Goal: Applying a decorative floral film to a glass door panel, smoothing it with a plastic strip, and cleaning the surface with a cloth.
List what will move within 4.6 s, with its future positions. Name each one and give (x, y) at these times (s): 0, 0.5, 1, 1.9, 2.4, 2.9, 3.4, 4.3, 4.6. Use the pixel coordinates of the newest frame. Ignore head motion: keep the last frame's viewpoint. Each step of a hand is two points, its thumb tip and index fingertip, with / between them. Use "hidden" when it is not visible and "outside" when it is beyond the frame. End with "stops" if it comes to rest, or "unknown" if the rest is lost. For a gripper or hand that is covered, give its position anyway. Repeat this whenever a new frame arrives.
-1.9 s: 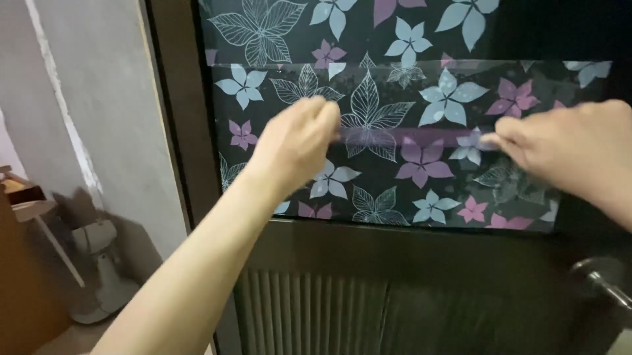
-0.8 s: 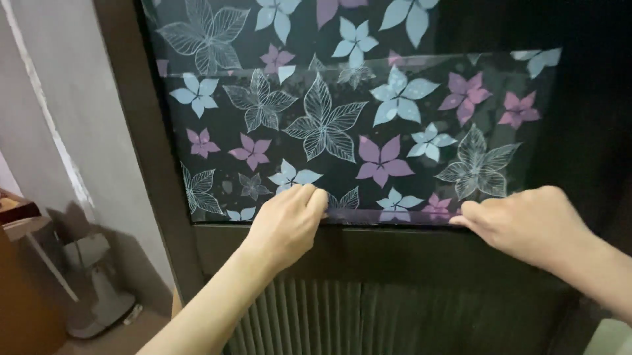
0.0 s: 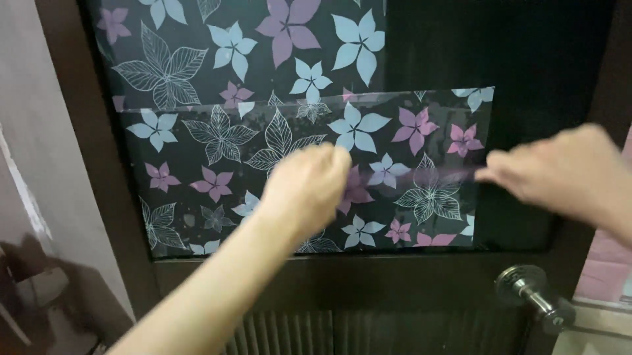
translucent purple plastic ruler: (403, 177) (421, 219) (413, 195) (391, 111) (540, 96) (453, 106) (466, 85) (451, 110) (493, 116)
left hand: (319, 182)/(334, 175) (335, 225)/(350, 219) (337, 183)/(343, 189) (385, 197)/(376, 191) (333, 175)/(320, 146) stops
right hand: (484, 180)/(528, 171) (502, 233)/(532, 220) (488, 204)/(527, 200) (378, 136)/(394, 147) (530, 113)/(534, 141) (448, 120)/(457, 134) (446, 112)/(458, 125) (440, 139)/(447, 147) (491, 145)/(486, 143)

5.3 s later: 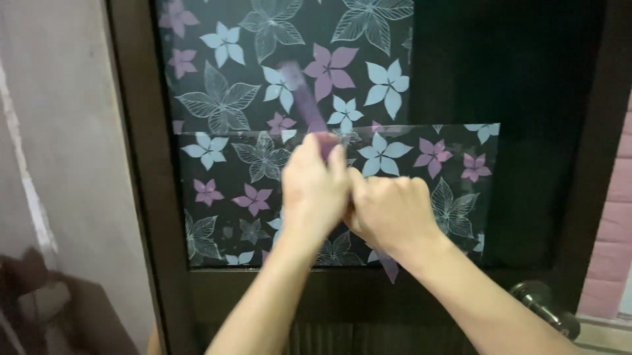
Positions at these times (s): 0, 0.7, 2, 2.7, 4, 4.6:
translucent purple plastic ruler: (336, 168) (348, 160) (325, 134) (317, 159) (299, 235) (350, 178)
left hand: (338, 150)/(333, 142) (350, 144)/(344, 149) (339, 125)/(353, 129) (353, 149)/(352, 161) (314, 226)/(314, 239) (393, 163)/(364, 186)
right hand: (347, 192)/(362, 192) (459, 149)/(476, 102) (468, 149)/(480, 107) (468, 147)/(479, 105) (470, 145)/(479, 105) (501, 142)/(498, 110)

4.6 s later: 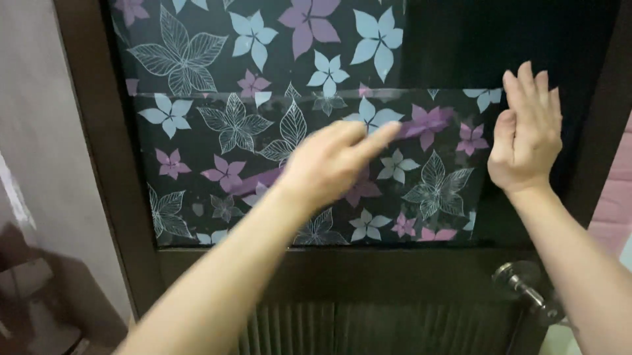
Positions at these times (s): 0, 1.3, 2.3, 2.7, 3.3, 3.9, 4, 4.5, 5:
translucent purple plastic ruler: (341, 151) (350, 168) (356, 172) (365, 231) (430, 177) (448, 80) (445, 83) (458, 78) (504, 71)
left hand: (388, 133)/(356, 160) (382, 158)/(430, 137) (416, 149)/(463, 131) (425, 233)/(457, 231) (440, 109)/(422, 107) (346, 159)/(339, 128) (345, 165)/(337, 134) stops
right hand: (510, 111)/(509, 74) (516, 115)/(507, 82) (497, 130)/(491, 98) (497, 133)/(494, 98) (449, 183)/(429, 138) (425, 112)/(439, 138) (425, 117)/(439, 142) (433, 111)/(436, 149) (484, 106)/(479, 139)

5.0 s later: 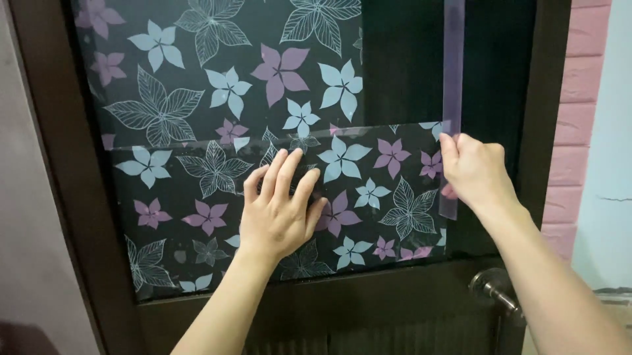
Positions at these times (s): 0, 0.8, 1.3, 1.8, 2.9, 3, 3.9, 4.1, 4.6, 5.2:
translucent purple plastic ruler: (451, 105) (422, 129) (447, 142) (400, 150) (446, 130) (449, 127) (439, 125) (409, 147) (374, 152) (445, 164)
left hand: (324, 198)/(316, 172) (328, 214)/(330, 167) (325, 227)/(334, 171) (328, 226)/(338, 170) (332, 226)/(337, 169) (331, 226)/(336, 168) (334, 225)/(340, 165) (298, 241)/(316, 162) (292, 240)/(278, 156) (291, 243)/(276, 160)
right hand: (439, 135)/(439, 162) (406, 164)/(418, 182) (430, 172)/(443, 194) (386, 176)/(399, 177) (424, 150)/(433, 173) (435, 145)/(440, 173) (434, 143)/(433, 154) (405, 161)/(409, 170) (367, 174)/(369, 182) (438, 182)/(443, 188)

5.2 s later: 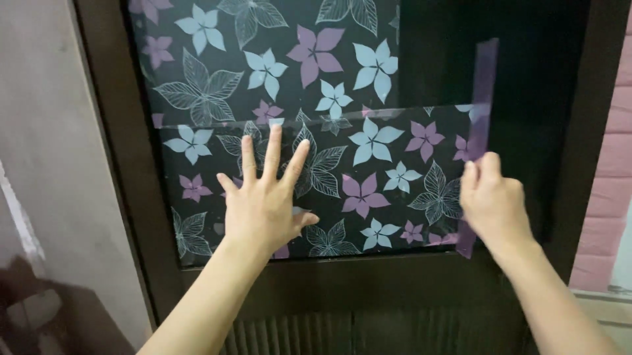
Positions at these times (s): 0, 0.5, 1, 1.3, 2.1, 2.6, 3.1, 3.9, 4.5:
translucent purple plastic ruler: (477, 150) (466, 156) (513, 74) (514, 79) (481, 65) (440, 62) (496, 32) (469, 122) (430, 164)
right hand: (469, 168)/(474, 175) (460, 176)/(458, 191) (515, 63)/(499, 84) (509, 76)/(504, 75) (482, 68)/(489, 69) (438, 63)/(443, 59) (499, 36)/(503, 33) (469, 130)/(484, 141) (440, 166)/(430, 158)

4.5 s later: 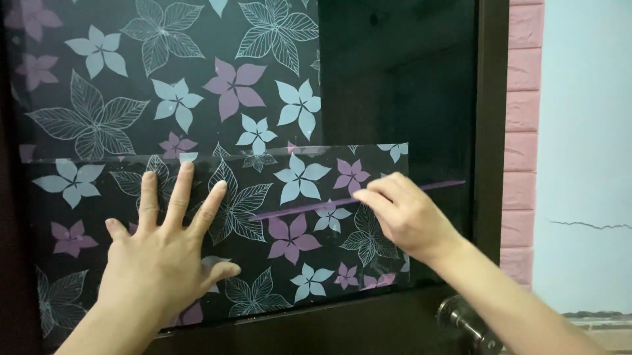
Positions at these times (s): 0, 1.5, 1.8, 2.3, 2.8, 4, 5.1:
translucent purple plastic ruler: (359, 199) (392, 130) (374, 171) (388, 124) (397, 171) (418, 173) (243, 187)
left hand: (242, 269)/(222, 182) (243, 269)/(225, 183) (241, 269)/(223, 183) (241, 268)/(223, 182) (246, 269)/(225, 184) (245, 268)/(226, 183) (243, 250)/(231, 206)
right hand: (369, 200)/(359, 192) (399, 131)/(392, 126) (377, 172)/(369, 166) (399, 130)/(387, 122) (393, 177)/(394, 173) (411, 176)/(413, 178) (234, 200)/(241, 204)

